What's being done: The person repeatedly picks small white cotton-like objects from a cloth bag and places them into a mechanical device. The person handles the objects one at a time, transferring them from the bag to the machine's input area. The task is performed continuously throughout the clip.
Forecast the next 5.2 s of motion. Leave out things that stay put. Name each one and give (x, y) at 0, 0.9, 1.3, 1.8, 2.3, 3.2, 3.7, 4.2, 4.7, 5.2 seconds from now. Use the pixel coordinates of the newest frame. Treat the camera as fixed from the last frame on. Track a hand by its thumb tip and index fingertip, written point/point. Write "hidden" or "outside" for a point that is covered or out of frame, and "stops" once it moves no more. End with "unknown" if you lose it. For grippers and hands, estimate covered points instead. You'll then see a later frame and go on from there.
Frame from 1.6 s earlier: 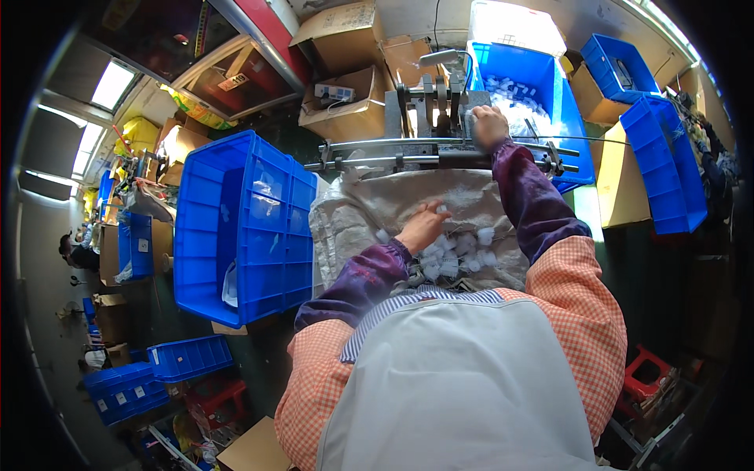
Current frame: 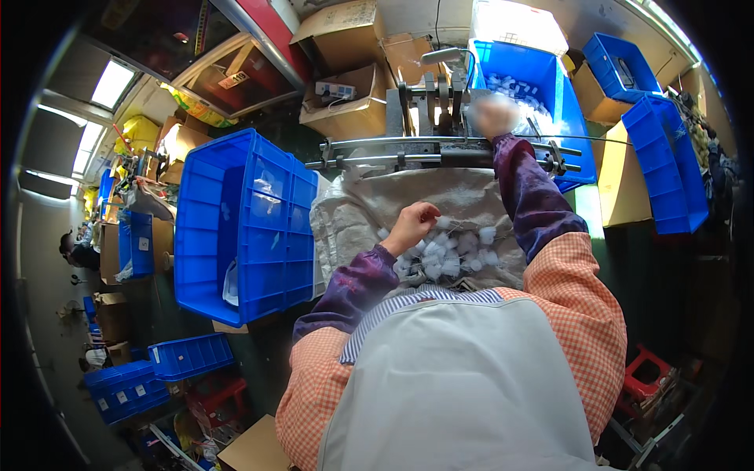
sliding metal machine carriage: (471, 145) (471, 144) (447, 145) (471, 143) (471, 144) (471, 146) (470, 144) (444, 145) (472, 144) (472, 144)
small white bristly piece: hidden hidden (456, 114) (471, 111) hidden hidden hidden hidden hidden hidden
small white bristly piece: (443, 221) (441, 223) (437, 214) (438, 205) (456, 173) (470, 115) (468, 111) (451, 113) hidden hidden
small white bristly piece: hidden hidden hidden hidden hidden (385, 234) (388, 230) (391, 225) (423, 213) (459, 145)
left hand: (435, 221)/(436, 214) (433, 223)/(435, 217) (430, 214)/(431, 207) (430, 206)/(431, 200) (447, 180)/(446, 170) (410, 264)/(405, 252) (391, 239)/(385, 226) (384, 226)/(385, 224) (414, 209)/(416, 205) (449, 196)/(439, 176)
right hand: (475, 112)/(476, 107) (481, 118)/(486, 113) (457, 119)/(461, 113) (487, 117)/(487, 111) (469, 155)/(463, 145) (468, 112)/(469, 108) (479, 119)/(484, 113) (456, 118)/(460, 113) (503, 111)/(505, 103) (464, 148)/(459, 144)

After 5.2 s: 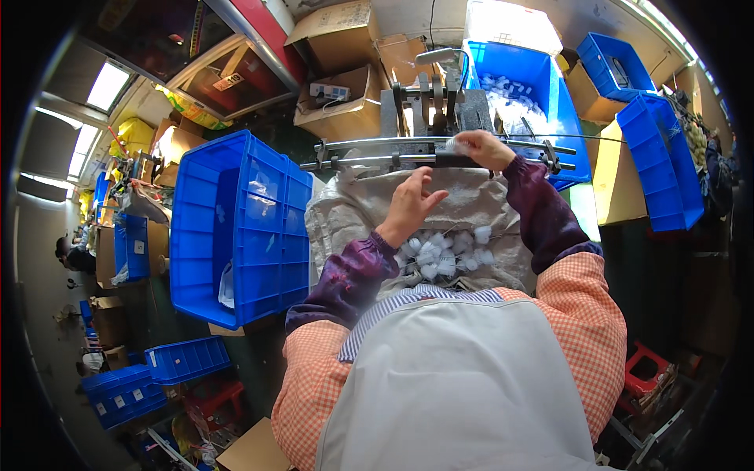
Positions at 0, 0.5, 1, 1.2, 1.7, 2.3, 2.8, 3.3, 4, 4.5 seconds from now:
sliding metal machine carriage: (467, 144) (466, 144) (465, 145) (467, 145) (445, 144) (467, 143) stops
small white bristly piece: (454, 145) (464, 114) (463, 116) (463, 111) (445, 111) (465, 111) (483, 113) hidden hidden hidden
small white bristly piece: hidden hidden (410, 227) (411, 222) (421, 210) (423, 205) (434, 197) (444, 181) (462, 114) (462, 115)
left hand: (444, 195)/(433, 175) (422, 256)/(421, 250) (415, 228)/(411, 222) (412, 223)/(410, 215) (415, 211)/(418, 205) (416, 207)/(418, 202) (425, 200)/(428, 194) (435, 184)/(437, 176) (426, 255)/(425, 250) (426, 248)/(424, 245)
right hand: (459, 148)/(454, 143) (468, 113)/(467, 108) (463, 112)/(465, 108) (469, 112)/(471, 106) (454, 120)/(458, 114) (482, 115)/(483, 110) (489, 113)/(488, 109) (475, 143)/(474, 131) (469, 113)/(468, 109) (468, 113)/(469, 109)

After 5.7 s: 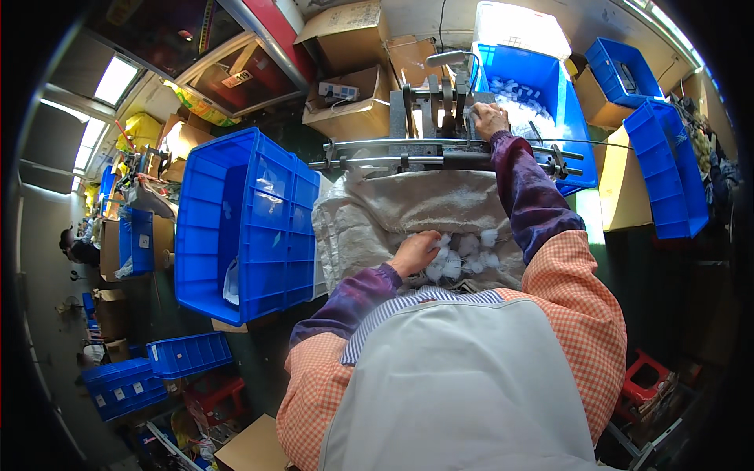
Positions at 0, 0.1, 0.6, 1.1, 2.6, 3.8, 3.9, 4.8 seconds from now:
sliding metal machine carriage: (474, 148) (474, 149) (458, 147) (467, 146) (474, 148) stops
small white bristly piece: (444, 240) (445, 239) (434, 216) (433, 211) (472, 117) hidden hidden hidden
small white bristly piece: hidden hidden hidden hidden hidden (424, 226) (428, 227) (475, 119)
left hand: (438, 250)/(439, 239) (439, 249)/(439, 239) (436, 225)/(436, 211) (431, 209)/(431, 201) (420, 260)/(418, 249) (421, 233)/(426, 224) (421, 232)/(429, 223) (442, 256)/(429, 240)
right hand: (474, 115)/(475, 111) (476, 115)/(478, 111) (468, 123)/(473, 117) (479, 120)/(483, 115) (473, 115)/(474, 110) (492, 120)/(494, 115) (502, 116)/(503, 108) (477, 117)/(478, 113)

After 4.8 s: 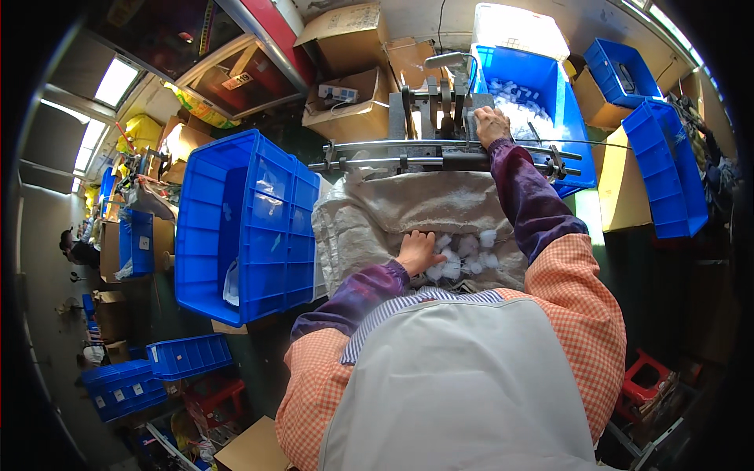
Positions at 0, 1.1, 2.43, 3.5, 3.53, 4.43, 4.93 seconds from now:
sliding metal machine carriage: (472, 148) (451, 150) (473, 149) stops
small white bristly piece: (474, 120) (453, 116) hidden hidden hidden hidden hidden
small white bristly piece: hidden (421, 247) (456, 161) (472, 115) (471, 116) (475, 115) hidden
small white bristly piece: hidden hidden hidden (421, 238) (420, 238) (410, 210) (469, 186)
left hand: (442, 257)/(428, 242) (414, 252)/(415, 241) (432, 218)/(424, 204) (414, 248)/(414, 232) (414, 248)/(414, 232) (410, 213)/(413, 202) (448, 209)/(446, 197)
right hand: (476, 118)/(476, 115) (461, 124)/(465, 119) (465, 165)/(459, 159) (478, 118)/(481, 113) (480, 120)/(484, 114) (488, 120)/(489, 115) (468, 181)/(461, 173)

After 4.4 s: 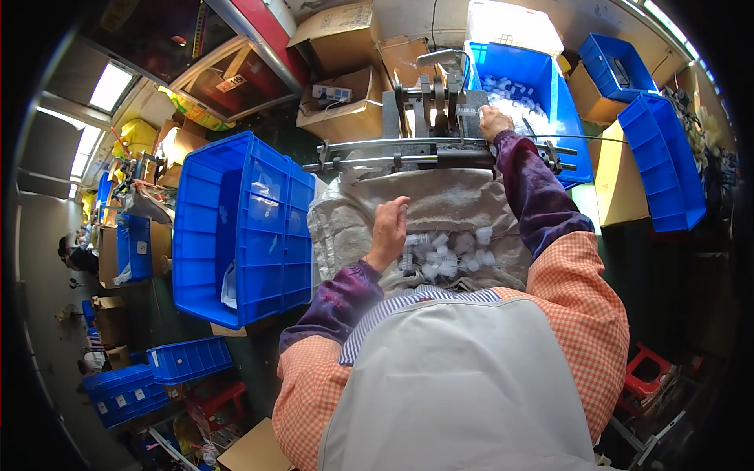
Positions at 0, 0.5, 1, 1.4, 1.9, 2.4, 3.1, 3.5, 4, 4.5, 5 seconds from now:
sliding metal machine carriage: (468, 145) (467, 145) (467, 146) (467, 146) (464, 146) (448, 146) (466, 145) (466, 145) (467, 146) (466, 146) (458, 146)
small white bristly piece: (404, 208) (463, 183) (467, 117) (462, 113) (463, 112) (447, 113) hidden hidden hidden hidden hidden
small white bristly piece: hidden hidden hidden (422, 231) (421, 220) (412, 208) (438, 185) (465, 161) (468, 117) (461, 111) (457, 112)
left hand: (405, 211)/(407, 201) (442, 206)/(440, 195) (417, 255)/(416, 245) (416, 239)/(415, 230) (416, 228)/(413, 218) (415, 211)/(413, 202) (435, 199)/(435, 193) (442, 192)/(444, 190) (427, 210)/(424, 196) (415, 208)/(419, 200) (426, 205)/(431, 192)
right hand: (482, 116)/(482, 111) (462, 178)/(455, 171) (471, 115)/(470, 109) (464, 113)/(465, 109) (470, 120)/(476, 115) (459, 121)/(463, 115) (481, 153)/(477, 146) (467, 153)/(454, 149) (474, 115)/(471, 110) (462, 111)/(463, 107) (466, 121)/(472, 116)

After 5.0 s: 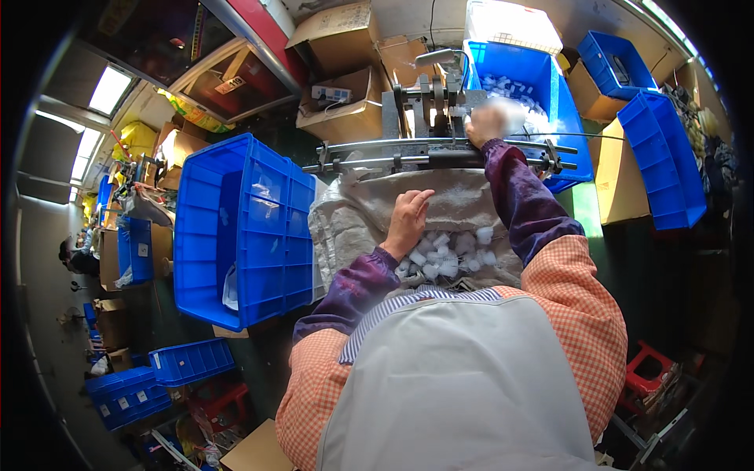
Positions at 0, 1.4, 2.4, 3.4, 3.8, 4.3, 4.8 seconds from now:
sliding metal machine carriage: (458, 146) (467, 145) (467, 146) (440, 147) (467, 146) stops
small white bristly piece: hidden (467, 121) (463, 113) (444, 114) (466, 113) hidden hidden
small white bristly piece: hidden hidden hidden hidden (429, 195) (449, 172) (464, 117)
left hand: (427, 205)/(432, 193) (427, 207)/(418, 187) (414, 220)/(412, 207) (417, 203)/(416, 191) (426, 197)/(424, 187) (450, 178)/(443, 167) (441, 269)/(423, 242)
right hand: (467, 121)/(473, 116) (468, 126)/(467, 122) (465, 114)/(465, 110) (450, 119)/(454, 115) (482, 113)/(484, 112) (461, 169)/(452, 160) (467, 115)/(468, 111)

